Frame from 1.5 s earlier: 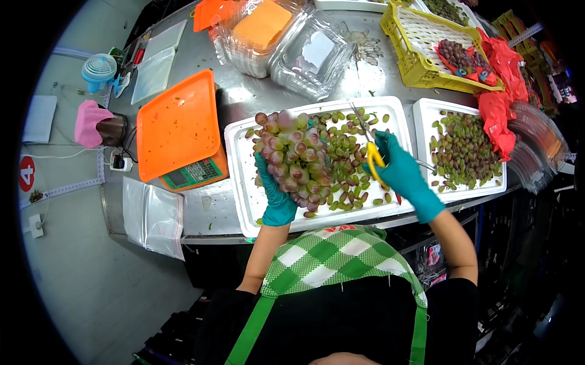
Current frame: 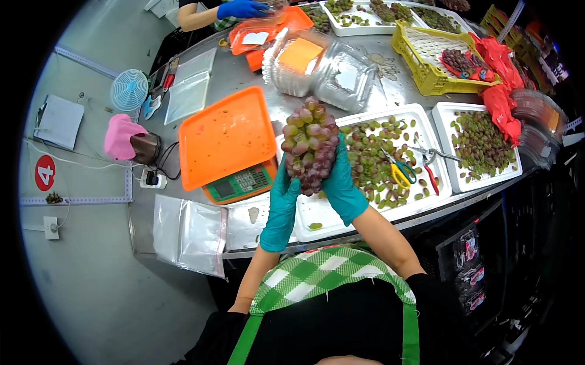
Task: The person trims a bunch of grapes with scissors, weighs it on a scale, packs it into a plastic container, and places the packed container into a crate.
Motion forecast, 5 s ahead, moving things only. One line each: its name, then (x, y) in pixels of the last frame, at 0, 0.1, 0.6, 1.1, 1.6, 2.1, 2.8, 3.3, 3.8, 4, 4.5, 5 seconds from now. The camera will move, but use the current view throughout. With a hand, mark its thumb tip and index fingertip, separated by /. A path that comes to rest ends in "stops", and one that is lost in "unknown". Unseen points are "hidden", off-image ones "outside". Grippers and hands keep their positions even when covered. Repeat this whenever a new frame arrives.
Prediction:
bunch of red-green grapes: (310, 146) (292, 148) (244, 138) (215, 130) (209, 138) stops
clear plastic bag: (190, 235) (190, 235) (190, 235) (190, 235) (190, 235) (190, 235) (190, 235) (192, 237) (190, 242) (173, 238) (130, 197) (145, 171)
left hand: (300, 179)/(286, 155) (279, 182)/(272, 161) (222, 160)/(222, 148) (199, 132)/(199, 120) (166, 168)/(167, 159) (159, 204)/(166, 198) (196, 215)/(202, 210) (231, 281)/(235, 278) (205, 262)/(196, 257) (165, 255)/(160, 252) (114, 242)/(114, 238) (147, 222)/(146, 223)
right hand: (341, 136)/(316, 126) (324, 137)/(300, 127) (259, 116)/(238, 114) (221, 126)/(226, 123) (266, 142)/(275, 129) (298, 155)/(300, 144) (276, 191)/(273, 186) (200, 247)/(186, 240) (172, 236)/(170, 232) (159, 248)/(155, 244) (125, 193)/(122, 184) (139, 201)/(128, 185)

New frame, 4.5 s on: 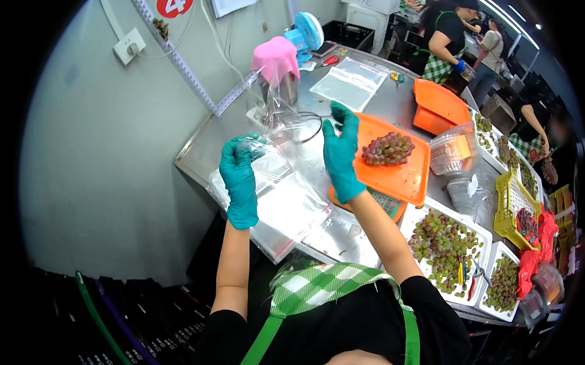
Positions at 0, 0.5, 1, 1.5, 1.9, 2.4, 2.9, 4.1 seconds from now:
clear plastic bag: (274, 119) (336, 121) (411, 124) (427, 132) (422, 134) (451, 132) (434, 127) (345, 65)
left hand: (247, 142)/(251, 139) (366, 179)/(364, 178) (418, 223)/(410, 216) (397, 193)/(411, 174) (410, 190)/(410, 183) (425, 200)/(435, 171) (413, 161)/(408, 139) (347, 99)/(355, 97)
right hand: (325, 120)/(329, 110) (352, 148)/(358, 124) (420, 141)/(445, 117) (455, 112)/(460, 102) (451, 108)/(460, 96) (478, 117)/(483, 104) (433, 117)/(474, 97) (395, 172)/(415, 165)

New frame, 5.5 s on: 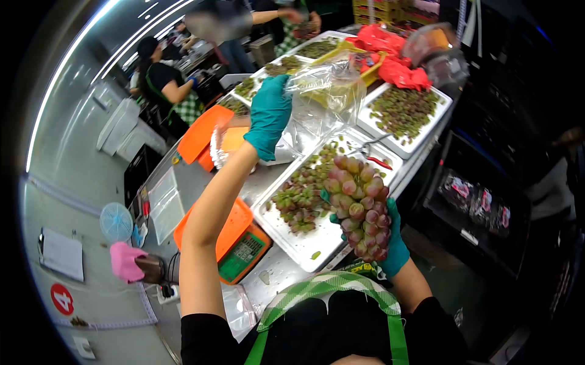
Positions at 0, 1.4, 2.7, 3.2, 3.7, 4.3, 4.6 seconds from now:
bunch of red-green grapes: (358, 206) (420, 142) (258, 186) (277, 204) (274, 209) (278, 187) (290, 212)
clear plastic bag: (324, 96) (405, 146) (294, 186) (291, 204) (292, 221) (286, 190) (292, 215)
left hand: (286, 90)/(288, 77) (393, 222)/(418, 199) (231, 189)/(252, 172) (263, 207)/(283, 189) (262, 215)/(269, 194) (278, 192)/(265, 172) (275, 209)/(252, 195)
right hand: (385, 196)/(348, 192) (423, 136)/(404, 120) (402, 186)/(421, 153) (297, 238)/(283, 202) (300, 249)/(284, 238) (299, 171)/(290, 167) (294, 199)/(281, 197)

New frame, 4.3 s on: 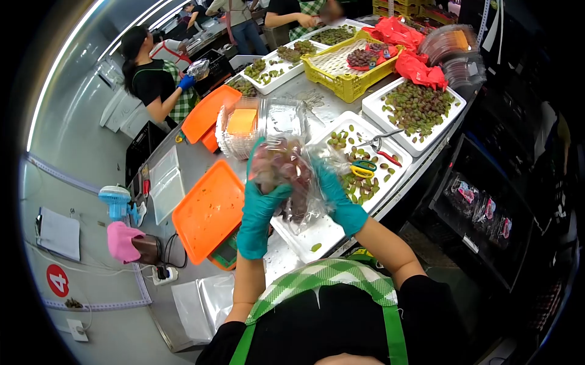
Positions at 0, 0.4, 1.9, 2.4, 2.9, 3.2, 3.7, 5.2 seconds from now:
bunch of red-green grapes: (285, 178) (296, 207) (212, 259) (167, 234) (199, 203) (205, 210) (199, 209) (209, 211)
clear plastic bag: (292, 181) (296, 207) (215, 259) (169, 234) (199, 205) (205, 210) (199, 209) (209, 211)
clear clamshell container with orange pad: (242, 121) (242, 121) (228, 123) (215, 211) (203, 203) (207, 206) stops
left hand: (285, 183)/(272, 159) (279, 199)/(256, 182) (189, 273)/(194, 249) (147, 244)/(154, 226) (187, 191)/(198, 186) (205, 204)/(213, 191) (190, 211)/(183, 199) (165, 216)/(173, 208)
right hand: (307, 161)/(298, 155) (300, 190)/(285, 186) (217, 114)/(217, 109) (233, 219)/(229, 217) (225, 221)/(215, 211) (228, 224)/(219, 218) (219, 214)/(211, 208) (217, 175)/(220, 172)

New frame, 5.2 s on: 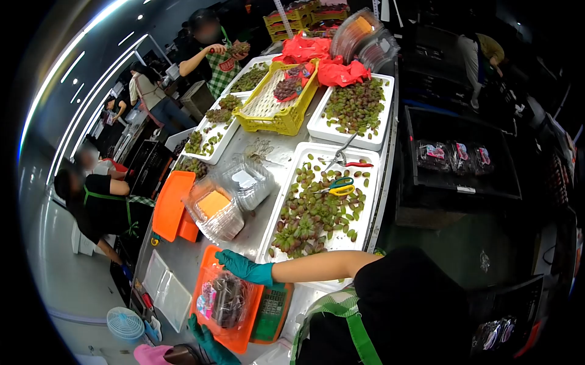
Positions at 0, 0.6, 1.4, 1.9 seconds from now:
bunch of red-green grapes: (228, 299) (230, 302) (342, 269) (491, 334)
clear plastic bag: (228, 299) (230, 302) (342, 269) (491, 334)
clear clamshell container with orange pad: (222, 298) (225, 301) (340, 268) (491, 332)
left hand: (190, 324)/(193, 313) (232, 338)/(238, 333) (325, 327)/(326, 322) (478, 333)/(484, 327)
right hand: (216, 262)/(216, 258) (246, 284)/(248, 287) (384, 273)/(374, 268) (486, 352)/(485, 346)

